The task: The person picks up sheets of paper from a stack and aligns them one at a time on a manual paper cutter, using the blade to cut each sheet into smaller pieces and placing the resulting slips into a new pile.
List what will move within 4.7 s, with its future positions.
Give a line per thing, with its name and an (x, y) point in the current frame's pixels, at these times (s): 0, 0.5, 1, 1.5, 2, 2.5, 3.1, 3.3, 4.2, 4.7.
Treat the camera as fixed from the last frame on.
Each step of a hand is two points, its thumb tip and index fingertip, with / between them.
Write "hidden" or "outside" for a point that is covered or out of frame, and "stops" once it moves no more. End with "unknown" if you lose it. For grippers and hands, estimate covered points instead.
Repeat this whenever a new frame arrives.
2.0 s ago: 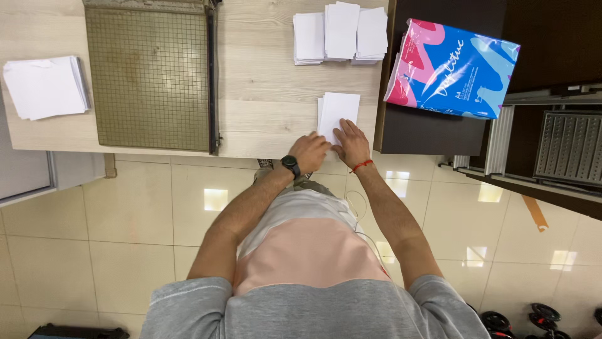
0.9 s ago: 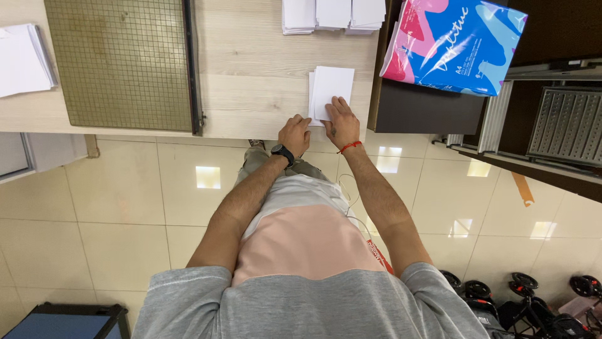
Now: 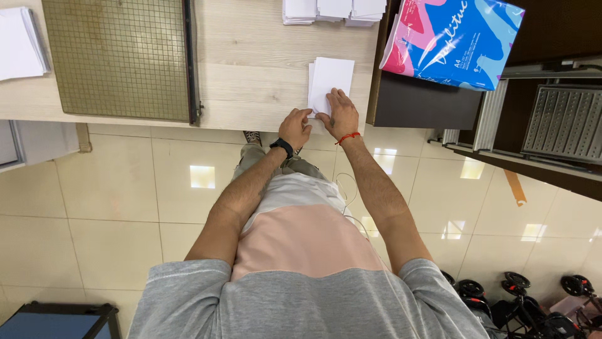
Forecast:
white paper sheets: (332, 83) (332, 84) (329, 85) (281, 104) (260, 104) (265, 104) (267, 105) (268, 102) (263, 95) (258, 95)
left hand: (311, 125)/(313, 109) (314, 123)/(322, 107) (307, 116)/(292, 88) (277, 110)/(277, 104) (251, 111)/(250, 110) (256, 110)/(255, 108) (258, 110)/(257, 108) (255, 108)/(256, 103) (246, 104)/(253, 92) (240, 101)/(244, 92)
right hand: (315, 113)/(326, 93) (321, 114)/(323, 95) (343, 100)/(335, 96) (303, 96)/(298, 90) (306, 116)/(315, 94) (306, 115)/(316, 92) (314, 113)/(317, 95) (329, 97)/(327, 90) (282, 82)/(292, 62) (271, 95)/(270, 79)

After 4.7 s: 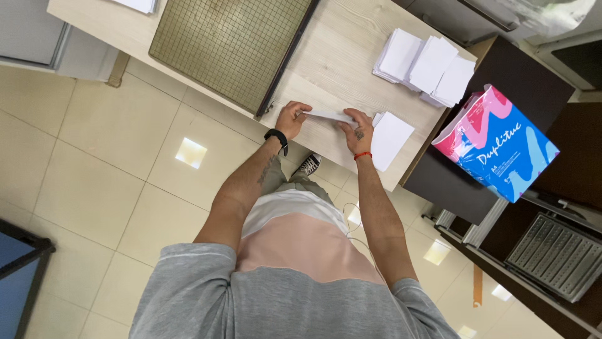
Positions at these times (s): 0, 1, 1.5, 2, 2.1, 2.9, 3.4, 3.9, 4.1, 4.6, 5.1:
white paper sheets: (325, 116) (324, 111) (322, 111) (321, 112) (321, 111) (320, 104) (227, 40) (267, 15) (251, 2) (303, 19) (312, 6)
left hand: (306, 113)/(314, 108) (309, 109)/(315, 103) (311, 111)/(315, 103) (309, 110)/(313, 104) (309, 109)/(314, 103) (311, 93)/(310, 91) (215, 29)/(213, 27) outside/(252, 3) outside outside (301, 18)/outside
right hand: (337, 122)/(344, 108) (341, 114)/(340, 104) (338, 112)/(336, 104) (335, 114)/(336, 107) (335, 114)/(336, 107) (343, 120)/(332, 116) (316, 99)/(314, 94) (302, 24)/(301, 29) (302, 21)/(301, 28) (316, 21)/(316, 29) (328, 11)/(328, 17)

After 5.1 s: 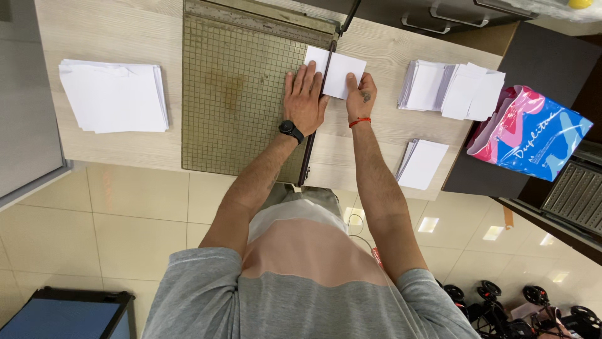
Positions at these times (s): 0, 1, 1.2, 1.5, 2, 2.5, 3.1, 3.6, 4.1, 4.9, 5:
white paper sheets: (335, 73) (337, 78) (337, 78) (338, 77) (338, 67) (333, 58) (328, 67) (339, 70) (336, 71) (336, 81) (337, 82)
black paper cutter blade arm: (351, 14) (351, 14) (351, 14) (351, 14) (351, 14) outside (366, 19) (325, 147) (323, 130) (321, 118) (321, 124)
left hand: (330, 94)/(320, 72) (321, 88)/(330, 67) (322, 89)/(332, 67) (326, 87)/(333, 67) (325, 74)/(334, 50) (324, 64)/(329, 37) (319, 71)/(324, 44) (323, 78)/(328, 51) stops
right hand: (351, 71)/(351, 75) (354, 78)/(355, 77) (361, 94)/(360, 93) (378, 111)/(377, 109) (388, 56)/(389, 47) outside outside (302, 234)/(318, 228) (294, 223)/(313, 210) (298, 200)/(307, 191) (291, 208)/(310, 196)

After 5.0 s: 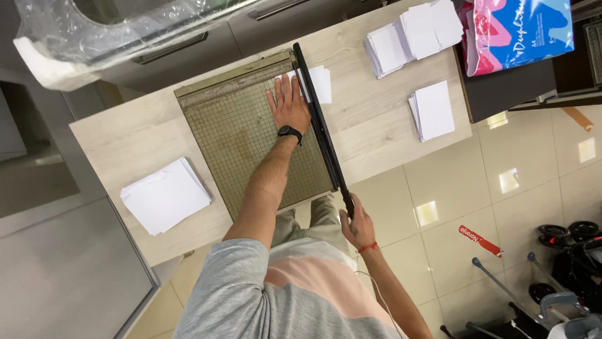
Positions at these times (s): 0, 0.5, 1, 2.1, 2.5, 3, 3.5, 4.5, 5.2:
white paper sheets: (314, 87) (307, 85) (310, 72) (322, 59) (320, 67) (324, 61) (356, 101) (387, 126) (376, 80)
black paper cutter blade arm: (323, 127) (332, 97) outside outside stops
left hand: (301, 93)/(295, 72) (300, 88)/(294, 67) (305, 83)/(296, 61) (309, 71)/(304, 56) (312, 73)/(306, 60) (315, 71)/(292, 54) (355, 116)/(356, 92) (377, 123)/(384, 119) (367, 87)/(367, 88)
right hand: (340, 210)/(350, 190) (345, 142)/(359, 116) outside (324, 11)/(326, 5) (323, 79)/(324, 81) (353, 80)/(355, 94) (372, 156)/(368, 162) (395, 131)/(397, 122) (389, 105)/(386, 103)

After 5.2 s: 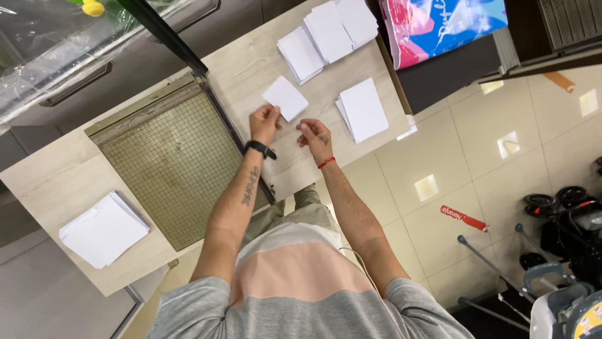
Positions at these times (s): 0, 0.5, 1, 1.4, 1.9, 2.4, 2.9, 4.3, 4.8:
white paper sheets: (285, 99) (292, 56) (304, 46) stops
white paper sheets: hidden hidden hidden (364, 99) (360, 99) (357, 99) (370, 101) (323, 148) (323, 148)
left hand: (279, 106)/(280, 107) (285, 68)/(285, 66) (288, 79)/(284, 71) (311, 157)/(309, 146) (312, 160)/(309, 150) (333, 160)/(328, 153) (345, 162)/(336, 154) (339, 142)/(306, 127) (342, 142)/(306, 126)
right hand: (303, 123)/(302, 120) (319, 154)/(318, 152) (321, 159)/(321, 158) (352, 130)/(365, 115) (355, 129)/(363, 118) (352, 129)/(361, 118) (372, 126)/(371, 127) (357, 124)/(366, 103) (363, 114)/(363, 113)

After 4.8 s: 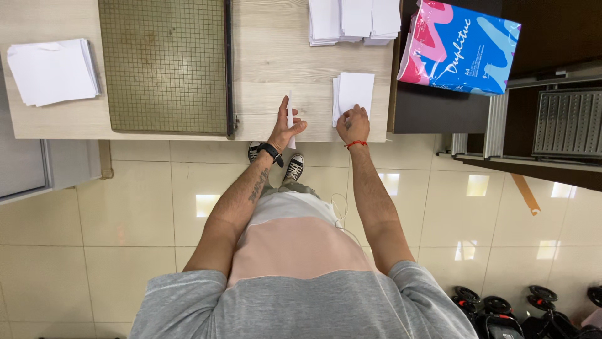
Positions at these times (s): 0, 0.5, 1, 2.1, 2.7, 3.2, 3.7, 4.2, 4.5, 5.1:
white paper sheets: (291, 120) (288, 117) (287, 120) (298, 111) (305, 108) (294, 105) (297, 104) (242, 91) (177, 83) (223, 35)
left hand: (309, 120)/(287, 94) (305, 120)/(283, 93) (304, 122)/(282, 95) (312, 115)/(304, 92) (297, 133)/(309, 102) (277, 108)/(281, 100) (283, 101)/(287, 95) (223, 95)/(223, 93) (165, 90)/(166, 89) (203, 35)/(182, 14)
right hand: (344, 117)/(345, 116) (339, 113)/(343, 116) (341, 109)/(342, 111) (304, 120)/(301, 122) (313, 107)/(311, 101) (313, 104)/(312, 97) (314, 99)/(312, 94) (258, 80)/(258, 73) (249, 70)/(249, 68) (243, 30)/(244, 37)

